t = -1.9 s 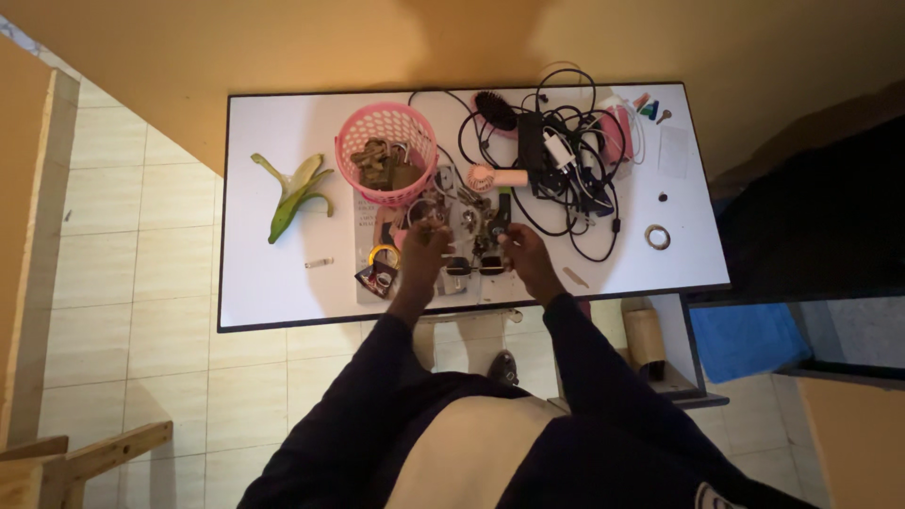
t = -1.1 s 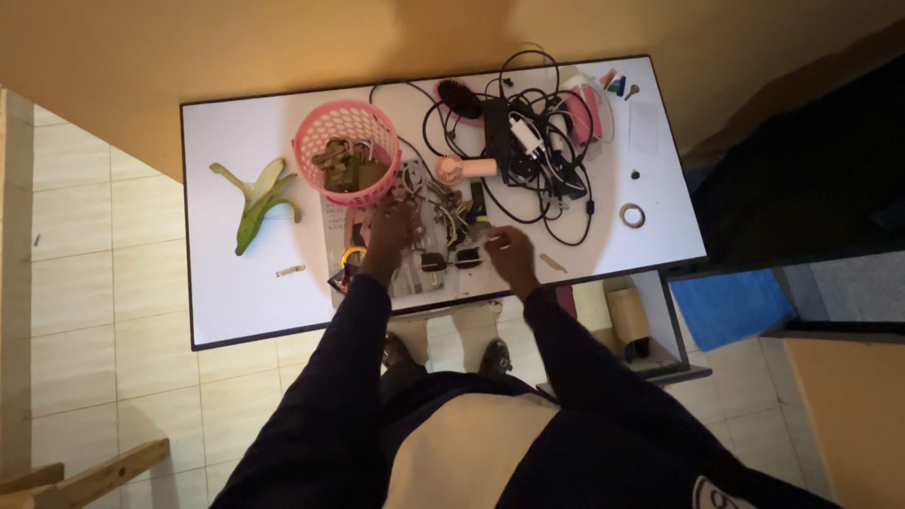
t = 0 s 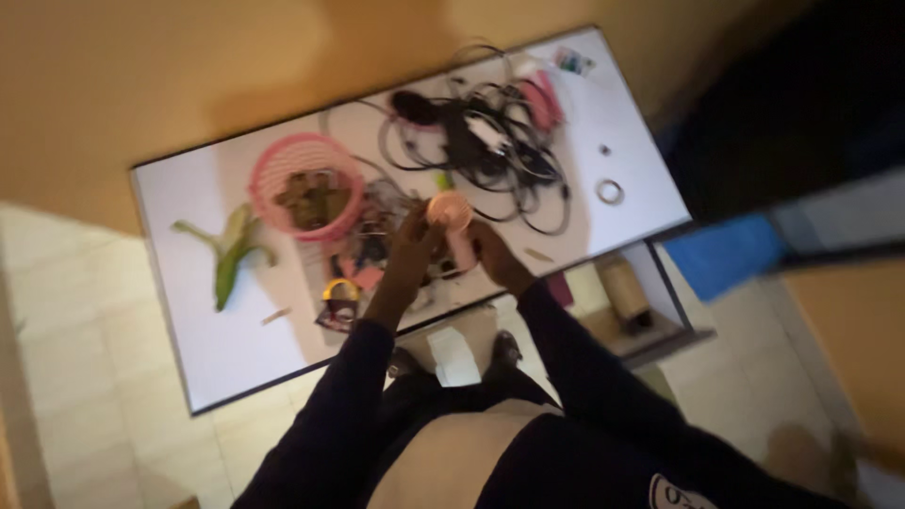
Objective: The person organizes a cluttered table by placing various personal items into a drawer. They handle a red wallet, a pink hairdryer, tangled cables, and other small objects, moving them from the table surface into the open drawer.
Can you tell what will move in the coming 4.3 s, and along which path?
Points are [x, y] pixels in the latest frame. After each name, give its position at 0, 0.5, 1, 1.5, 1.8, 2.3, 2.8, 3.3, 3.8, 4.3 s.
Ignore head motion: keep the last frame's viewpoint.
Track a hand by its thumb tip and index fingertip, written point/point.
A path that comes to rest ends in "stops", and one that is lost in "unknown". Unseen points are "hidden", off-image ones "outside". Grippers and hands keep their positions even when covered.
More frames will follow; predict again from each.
small pink handheld fan: [454, 226] [578, 311] [587, 311] [565, 322] [579, 334] [585, 337] [608, 337] stops
pink and white hair dryer: [540, 99] [540, 99] [540, 99] [540, 99] [540, 99] [540, 99] [540, 99] [540, 99] [533, 81] [631, 28]
left hand: [439, 227]/[437, 210] [572, 301]/[568, 285] [554, 326]/[547, 318] [552, 361]/[538, 355] [556, 366]/[544, 359] [560, 357]/[547, 350] [555, 306]/[544, 298] [524, 258]/[517, 251] [516, 255]/[509, 250] [524, 239]/[519, 230]
right hand: [476, 215]/[461, 221] [572, 339]/[592, 320] [584, 335]/[593, 335] [564, 343]/[573, 334] [583, 332]/[582, 325] [596, 327]/[588, 324] [592, 292]/[584, 279] [564, 150]/[562, 148] [530, 104]/[546, 107] [602, 62]/[645, 23]

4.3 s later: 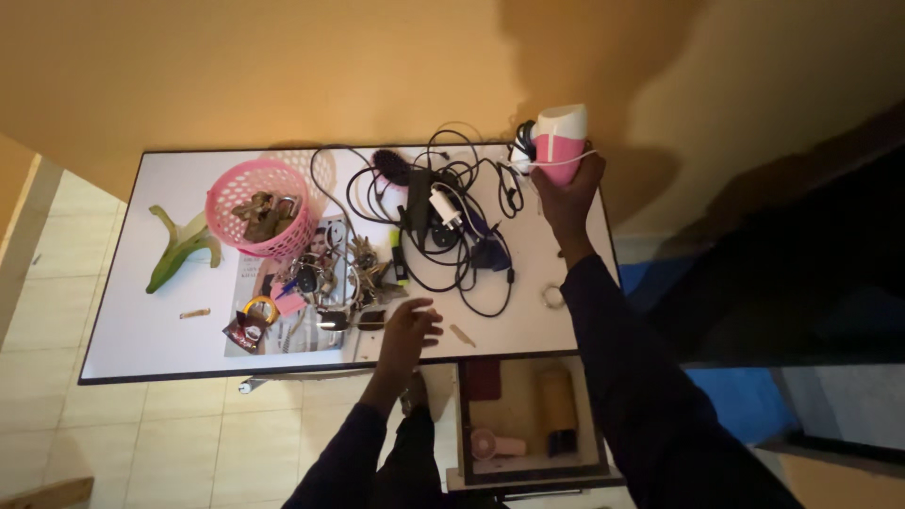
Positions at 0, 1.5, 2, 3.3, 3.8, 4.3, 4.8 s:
pink and white hair dryer: [560, 147] [477, 113] [406, 5] [375, 190] [370, 195] [349, 201] [320, 196]
tangle of cables and chargers: [447, 222] [447, 222] [471, 245] [481, 262] stops
left hand: [429, 312]/[432, 303] [486, 157]/[490, 151] [438, 66]/[454, 45] [400, 212]/[413, 201] [391, 208]/[407, 197] [363, 211]/[386, 196] [332, 215]/[351, 199]
right hand: [536, 170]/[576, 146] [535, 210]/[538, 212] [464, 202]/[472, 179] [514, 153]/[503, 165] [531, 140]/[516, 155] [511, 178]/[507, 187] [547, 149]/[535, 166]

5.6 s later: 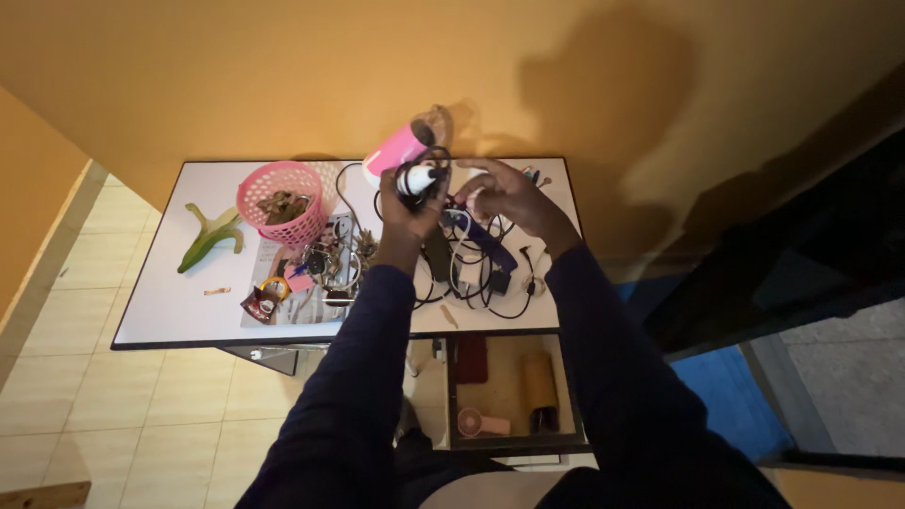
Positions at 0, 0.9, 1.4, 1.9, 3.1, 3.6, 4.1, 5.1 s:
pink and white hair dryer: [397, 153] [396, 172] [437, 189] [478, 158] [478, 335] [447, 246] [484, 391] [486, 307]
left hand: [394, 163]/[419, 154] [397, 188]/[420, 187] [426, 226]/[441, 223] [457, 204]/[480, 199] [457, 340]/[445, 285] [408, 261]/[420, 264] [461, 388]/[461, 324] [445, 322]/[459, 293]
right hand: [475, 201]/[467, 176] [461, 267]/[459, 264] [545, 269]/[548, 258] [531, 237]/[516, 225] [474, 246]/[478, 239] [497, 370]/[503, 405] [499, 300]/[518, 314] [493, 350]/[488, 340]

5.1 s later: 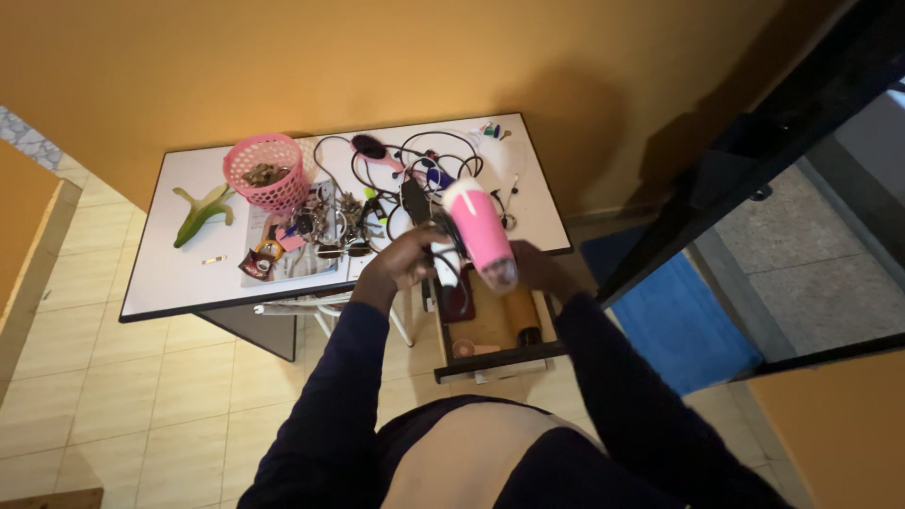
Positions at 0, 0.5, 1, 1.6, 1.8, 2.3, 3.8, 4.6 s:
pink and white hair dryer: [479, 230] [485, 310] [479, 341] [511, 322] [504, 313] [498, 300] stops
left hand: [447, 241]/[455, 223] [460, 303]/[475, 270] [467, 316]/[466, 298] [472, 313]/[466, 314] [487, 331]/[486, 325] [482, 306]/[476, 308] [489, 321]/[478, 318] [482, 315]/[483, 325]
right hand: [491, 269]/[485, 264] [497, 269]/[474, 257] [492, 303]/[493, 281] [531, 301]/[544, 290] [523, 293]/[535, 285] [514, 281]/[526, 274] [514, 303]/[526, 283] [514, 302]/[534, 283]

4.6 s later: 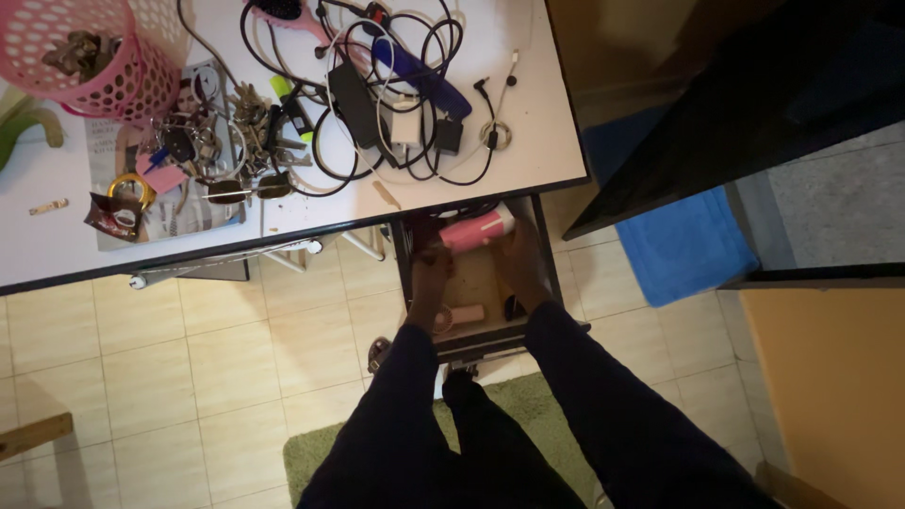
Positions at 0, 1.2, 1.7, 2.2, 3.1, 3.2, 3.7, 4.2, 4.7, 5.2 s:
pink and white hair dryer: [474, 230] [489, 224] [483, 230] [487, 258] [473, 227] [473, 229] [465, 234] [481, 242] [472, 240] [485, 233]
left hand: [447, 246]/[447, 259] [502, 251]/[448, 217] [493, 256]/[444, 226] [476, 291]/[454, 235] [490, 241]/[437, 235] [491, 244]/[447, 239] [487, 266]/[426, 246] [498, 276]/[448, 258] [475, 268]/[464, 264] [465, 273]/[452, 256]
right hand: [485, 240]/[512, 214] [501, 246]/[497, 229] [497, 258]/[491, 239] [499, 257]/[507, 230] [487, 242]/[486, 226] [490, 243]/[490, 228] [490, 288]/[494, 274] [493, 294]/[504, 276] [496, 285]/[501, 269] [488, 252]/[485, 262]

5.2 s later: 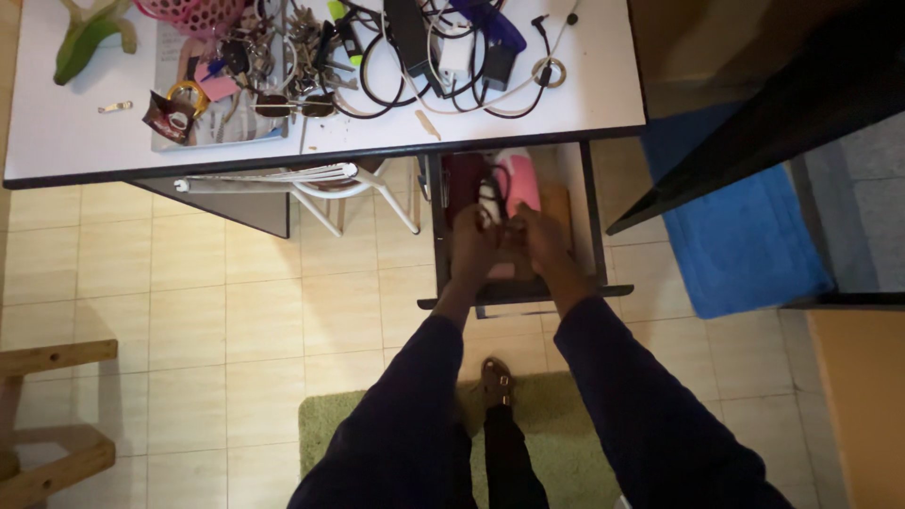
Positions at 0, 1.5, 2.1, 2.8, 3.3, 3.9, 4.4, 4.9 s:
pink and white hair dryer: [519, 184] [547, 173] [552, 174] [546, 182] [552, 181] [561, 183] [583, 60] [579, 55]
red wallet: [462, 184] [475, 205] [478, 206] [479, 242] [478, 208] [468, 247] [458, 253] [438, 238]
left hand: [492, 226]/[480, 208] [496, 216]/[466, 196] [499, 238]/[472, 197] [510, 244]/[502, 233] [496, 214]/[476, 206] [490, 244]/[476, 236] [479, 256]/[447, 229] [457, 243]/[431, 219]
right hand: [520, 204]/[515, 217] [551, 190]/[542, 207] [555, 190]/[542, 202] [555, 202]/[547, 214] [562, 204]/[550, 215] [577, 212]/[568, 218] [587, 82]/[562, 112] [576, 79]/[595, 101]

